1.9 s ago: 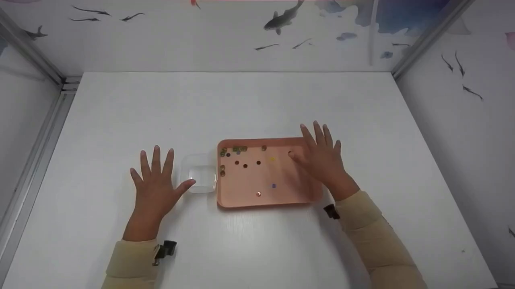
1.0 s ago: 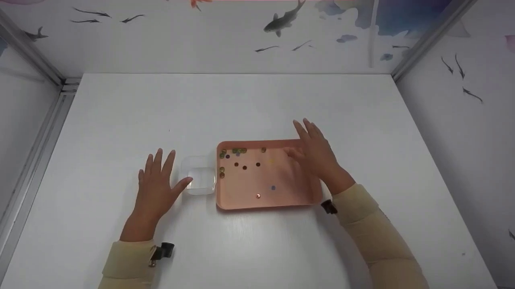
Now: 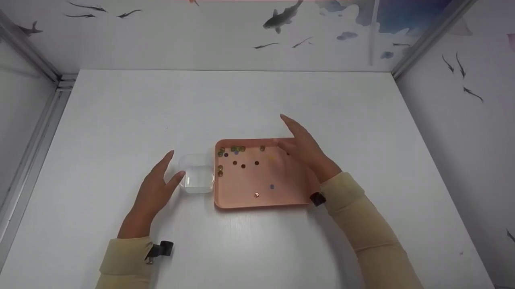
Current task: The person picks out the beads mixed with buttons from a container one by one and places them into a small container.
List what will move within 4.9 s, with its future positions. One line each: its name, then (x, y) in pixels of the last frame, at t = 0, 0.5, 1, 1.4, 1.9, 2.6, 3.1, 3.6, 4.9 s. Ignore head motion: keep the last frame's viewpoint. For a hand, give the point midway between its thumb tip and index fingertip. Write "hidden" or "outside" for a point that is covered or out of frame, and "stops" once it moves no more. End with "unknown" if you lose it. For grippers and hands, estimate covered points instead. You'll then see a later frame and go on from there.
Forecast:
right hand: (279, 128) (279, 126) (275, 127) (272, 128) (269, 133) (269, 138) (268, 145) (266, 149) (267, 151)

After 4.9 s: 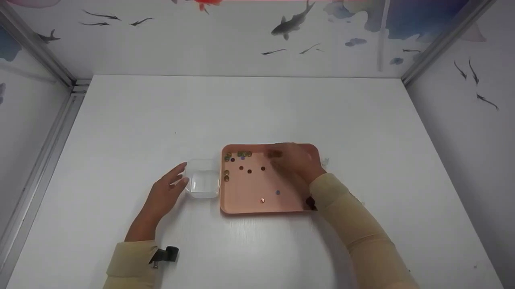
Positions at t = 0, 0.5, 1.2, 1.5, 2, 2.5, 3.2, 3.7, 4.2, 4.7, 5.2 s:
green glass bead: (270, 154) (270, 154) (271, 155) (271, 154) (271, 153) (274, 150) (271, 146) (265, 144) (259, 143) (249, 146) (239, 149)
right hand: (273, 157) (272, 157) (272, 155) (272, 155) (272, 155) (274, 153) (272, 150) (264, 146) (260, 143) (252, 146) (241, 150)

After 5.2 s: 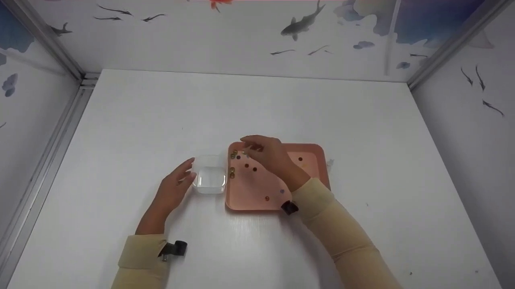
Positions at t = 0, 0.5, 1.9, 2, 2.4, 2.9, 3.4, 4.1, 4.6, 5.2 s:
green glass bead: (246, 147) (233, 155) (214, 165) (212, 166) (209, 171) (208, 173) hidden hidden hidden (211, 191)
right hand: (248, 147) (236, 154) (216, 166) (214, 167) (211, 170) (210, 171) (209, 174) (205, 170) (206, 169) (214, 164)

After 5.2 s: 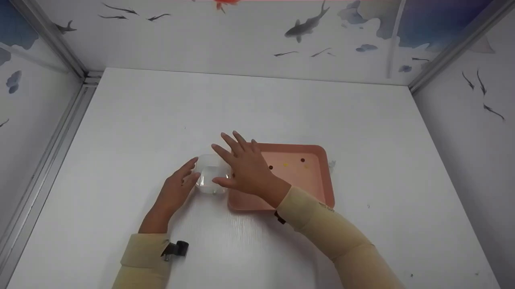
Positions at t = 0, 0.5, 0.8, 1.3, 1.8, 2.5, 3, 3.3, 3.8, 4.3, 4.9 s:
right hand: (218, 163) (227, 157) (232, 153) (241, 149) (245, 147) (249, 145) (254, 140) (256, 140) (260, 139) stops

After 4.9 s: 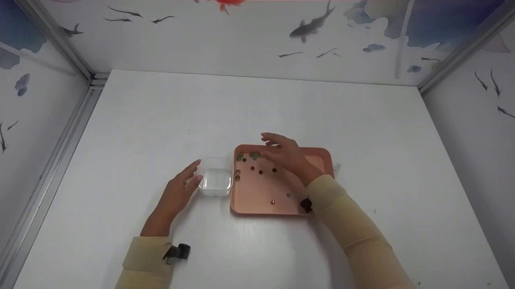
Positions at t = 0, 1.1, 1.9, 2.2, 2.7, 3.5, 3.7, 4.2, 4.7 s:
right hand: (265, 144) (264, 151) (265, 152) (265, 154) (264, 155) stops

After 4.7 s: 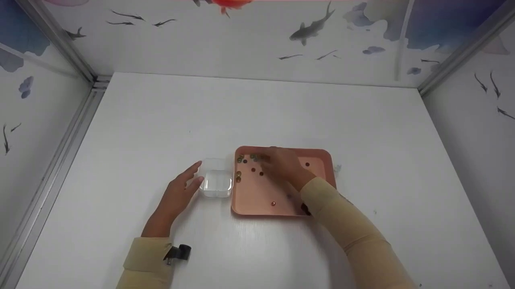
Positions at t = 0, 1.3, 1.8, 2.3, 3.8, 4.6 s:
green glass bead: hidden (263, 159) (264, 159) (269, 156) (266, 150) (263, 149)

